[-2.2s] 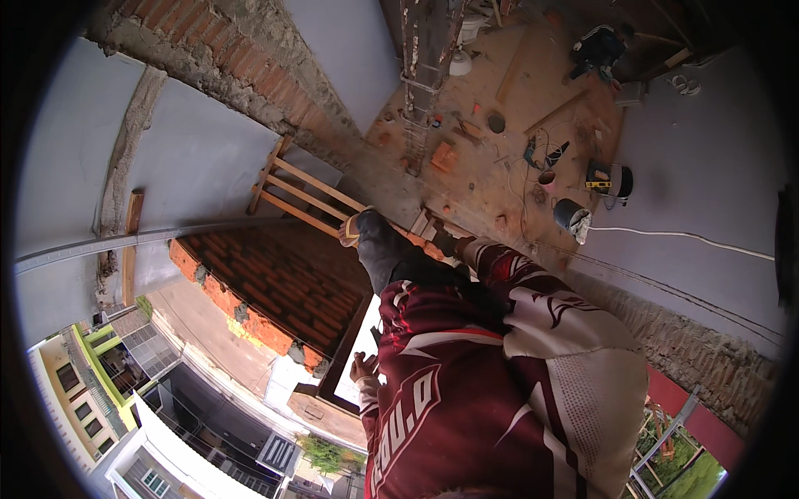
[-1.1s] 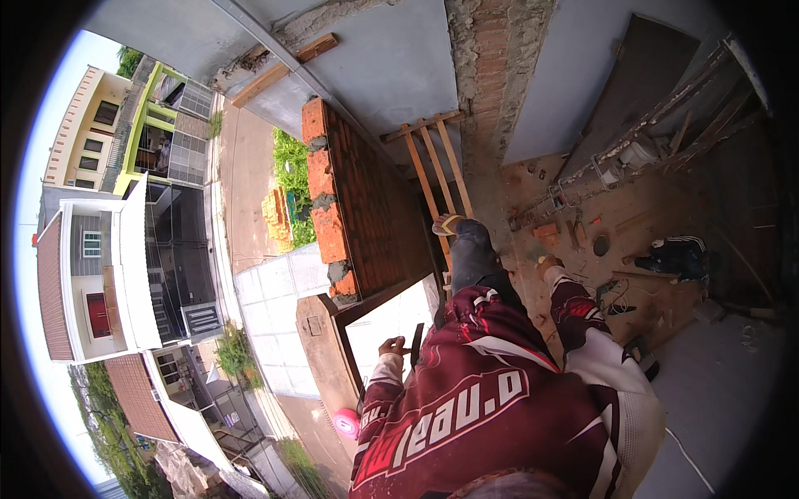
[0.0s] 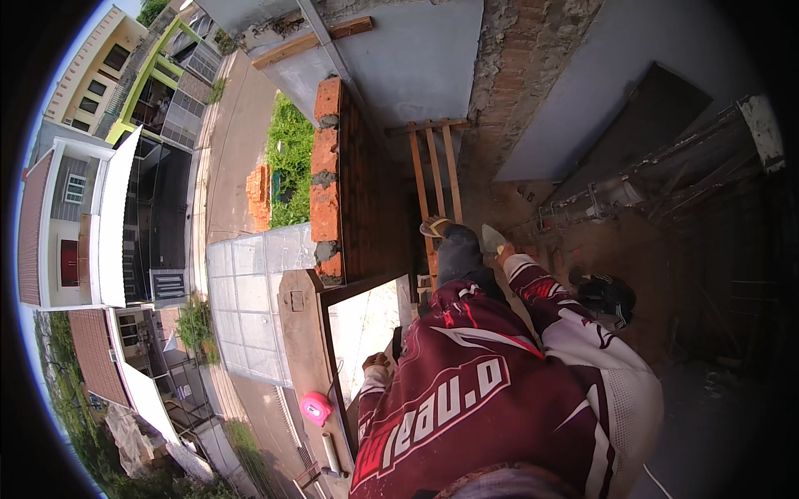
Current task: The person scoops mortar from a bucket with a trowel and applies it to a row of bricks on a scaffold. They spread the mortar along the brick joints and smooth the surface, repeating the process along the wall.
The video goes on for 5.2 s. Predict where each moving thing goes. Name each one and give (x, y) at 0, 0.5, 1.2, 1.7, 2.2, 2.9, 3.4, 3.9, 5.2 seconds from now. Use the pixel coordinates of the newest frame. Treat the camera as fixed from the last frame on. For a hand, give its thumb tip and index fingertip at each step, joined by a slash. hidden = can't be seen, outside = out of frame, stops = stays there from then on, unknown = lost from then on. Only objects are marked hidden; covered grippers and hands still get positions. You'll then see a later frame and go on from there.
steel trowel with wooden handle: (496, 242) (495, 291) (504, 240) (468, 199) (398, 245) (396, 265) (391, 260) (423, 207) (470, 154)
pink mortar bucket with wire handle: (586, 272) (586, 272) (586, 272) (586, 272) (586, 272) (586, 272) (586, 272) hidden (454, 187)
left hand: (382, 353)/(382, 353) (358, 340)/(358, 341) (392, 327)/(392, 327) (463, 387)/(467, 387) (509, 322)/(513, 321) (540, 301)/(543, 303) (535, 277)/(539, 278) (512, 339)/(522, 336) (437, 372)/(439, 376)
right hand: (492, 252)/(501, 242) (506, 313)/(517, 311) (505, 258)/(514, 247) (491, 208)/(493, 194) (417, 233)/(415, 221) (409, 252)/(404, 241) (403, 248)/(395, 238) (444, 210)/(449, 202) (461, 159)/(465, 161)

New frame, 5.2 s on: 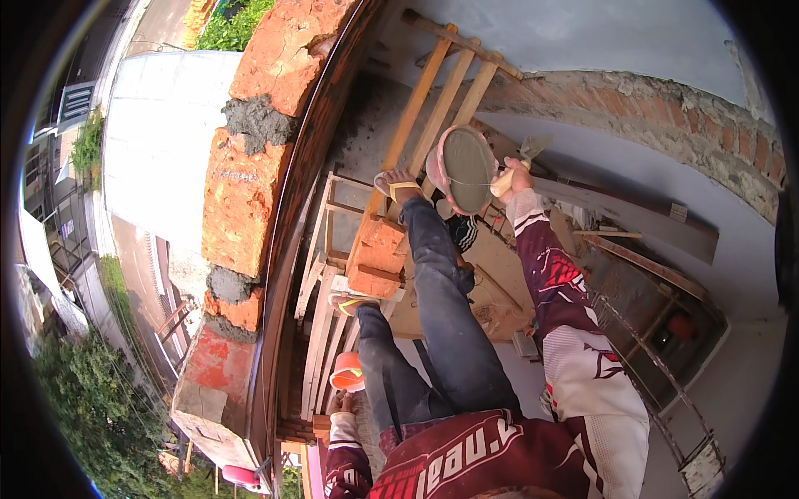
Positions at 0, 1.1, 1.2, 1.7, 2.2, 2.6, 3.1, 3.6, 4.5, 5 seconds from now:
steel trowel with wooden handle: (522, 160) (476, 118) (473, 118) (432, 104) (492, 121) (479, 137) (448, 136) (475, 139) (453, 152) (430, 31)
pink mortar bucket with wire handle: (462, 170) (430, 134) (430, 134) (440, 133) stops
left hand: (347, 393)/(345, 390) (364, 386)/(362, 383) (364, 384)/(362, 381) (385, 358)/(379, 351) (474, 296)/(456, 273) (470, 297)/(457, 276) (470, 297)/(457, 276) (469, 296)/(457, 276) (470, 295)/(456, 278) (474, 289)/(458, 270)
right hand: (504, 155)/(506, 159) (471, 151)/(477, 149) (472, 152)/(478, 150) (453, 139)/(457, 131) (492, 159)/(502, 155) (478, 160)/(487, 158) (450, 150)/(457, 150) (482, 162)/(490, 158) (463, 170)/(466, 172) (475, 52)/(479, 67)

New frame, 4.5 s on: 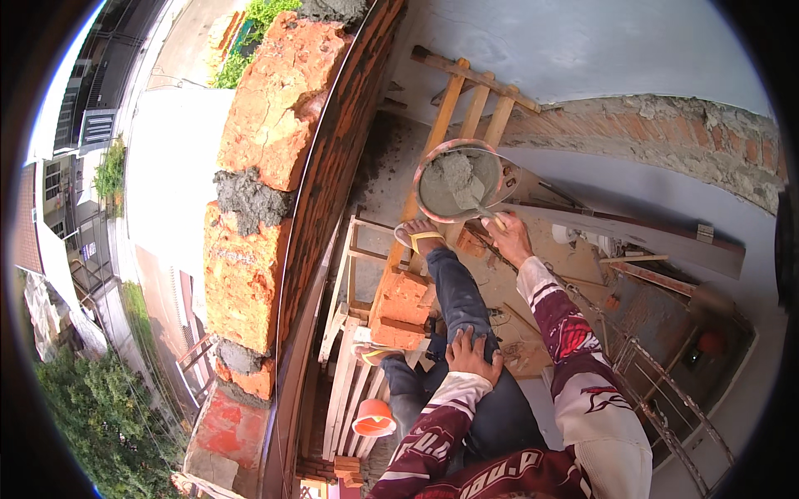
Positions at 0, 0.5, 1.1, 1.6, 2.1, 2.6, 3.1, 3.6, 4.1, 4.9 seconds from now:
steel trowel with wooden handle: (474, 202) (437, 78) (429, 17) (380, 13) (387, 4) (385, 11) (368, 82) (394, 202) (496, 174) (489, 188)
right hand: (486, 222)/(489, 223) (493, 101)/(498, 118) (476, 10)/(480, 48) (434, 17)/(469, 25) (437, 24)/(470, 19) (435, 12)/(476, 27) (393, 91)/(371, 108) (406, 215)/(400, 227) (496, 186)/(497, 182) (498, 219)/(502, 212)

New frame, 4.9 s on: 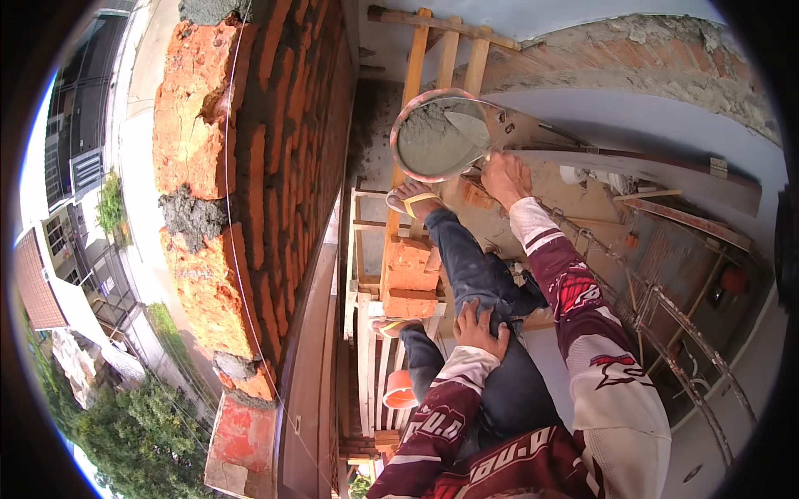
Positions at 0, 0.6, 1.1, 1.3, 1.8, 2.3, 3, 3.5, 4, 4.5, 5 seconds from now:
steel trowel with wooden handle: (474, 135) (440, 148) (472, 140) (451, 140) (441, 148) (469, 101) hidden hidden hidden hidden outside
left hand: (503, 326)/(490, 305) (504, 322)/(493, 302) (504, 322)/(491, 301) (504, 321)/(491, 301) (504, 323)/(492, 303) (502, 312)/(485, 293) (427, 332)/(406, 323) (433, 334)/(420, 331) (423, 329)/(414, 326) (428, 332)/(419, 331) (430, 335)/(419, 333)
right hand: (490, 167)/(494, 158) (439, 159)/(443, 164) (485, 164)/(490, 156) (460, 156)/(471, 153) (449, 164)/(455, 162) (503, 127)/(504, 118) unknown

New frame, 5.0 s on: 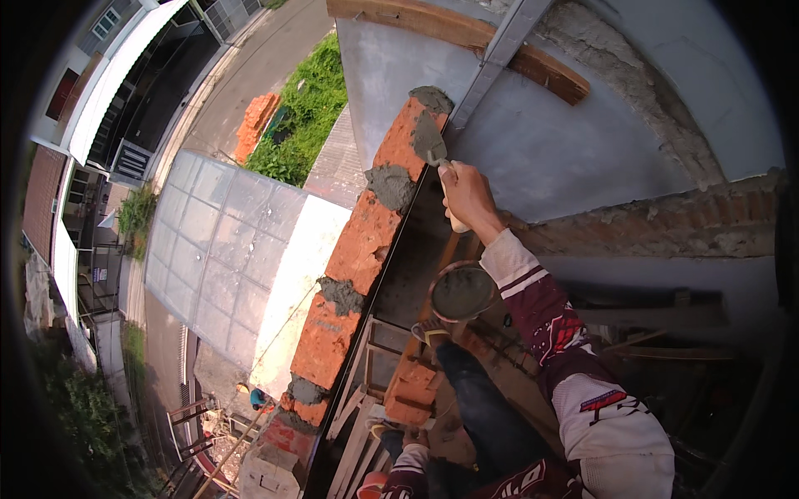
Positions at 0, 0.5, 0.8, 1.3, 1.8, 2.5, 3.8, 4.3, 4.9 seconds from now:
steel trowel with wooden handle: (436, 152) (423, 130) (413, 125) (439, 253) (468, 308) (429, 209) (408, 251) (381, 323) (373, 392)
left hand: (425, 429)/(417, 428) (424, 433)/(415, 433) (427, 434)/(418, 433) (427, 442)/(420, 441) (442, 488)/(431, 480) (482, 416)/(465, 393) (472, 402)/(457, 391) (478, 401)/(460, 389) (410, 476)/(394, 470)
right hand: (442, 167)/(446, 174) (419, 130)/(414, 139) (399, 125)/(400, 137) (443, 290)/(446, 274) (463, 319)/(466, 320) (432, 229)/(430, 231) (404, 253)/(401, 260) (383, 318)/(378, 327) (373, 375)/(369, 380)

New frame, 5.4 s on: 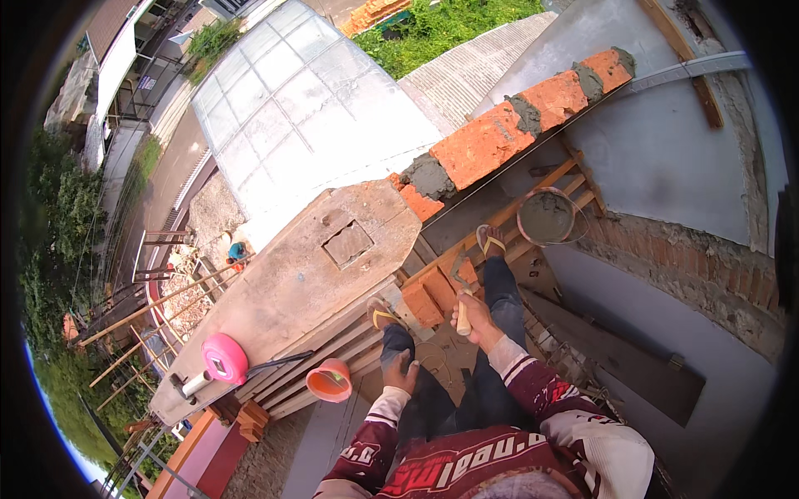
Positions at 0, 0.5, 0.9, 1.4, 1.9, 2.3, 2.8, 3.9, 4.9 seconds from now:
steel trowel with wooden handle: (461, 287) (582, 237) (588, 160) (497, 69) (556, 78) (573, 70) (565, 303) hidden hidden
left hand: (418, 362)/(408, 349) (326, 321)/(288, 298) (330, 296)/(283, 268) (331, 306)/(280, 276) (329, 298)/(279, 271) (327, 298)/(280, 271) (325, 304)/(284, 282) (332, 311)/(284, 282) (332, 307)/(288, 282)
right hand: (460, 291)/(458, 296) (576, 257)/(577, 262) (587, 212)/(596, 193) (540, 109)/(529, 80) (571, 98)/(553, 86) (598, 117)/(600, 97) (570, 332)/(580, 325) (517, 322)/(515, 326) (505, 323)/(506, 328)

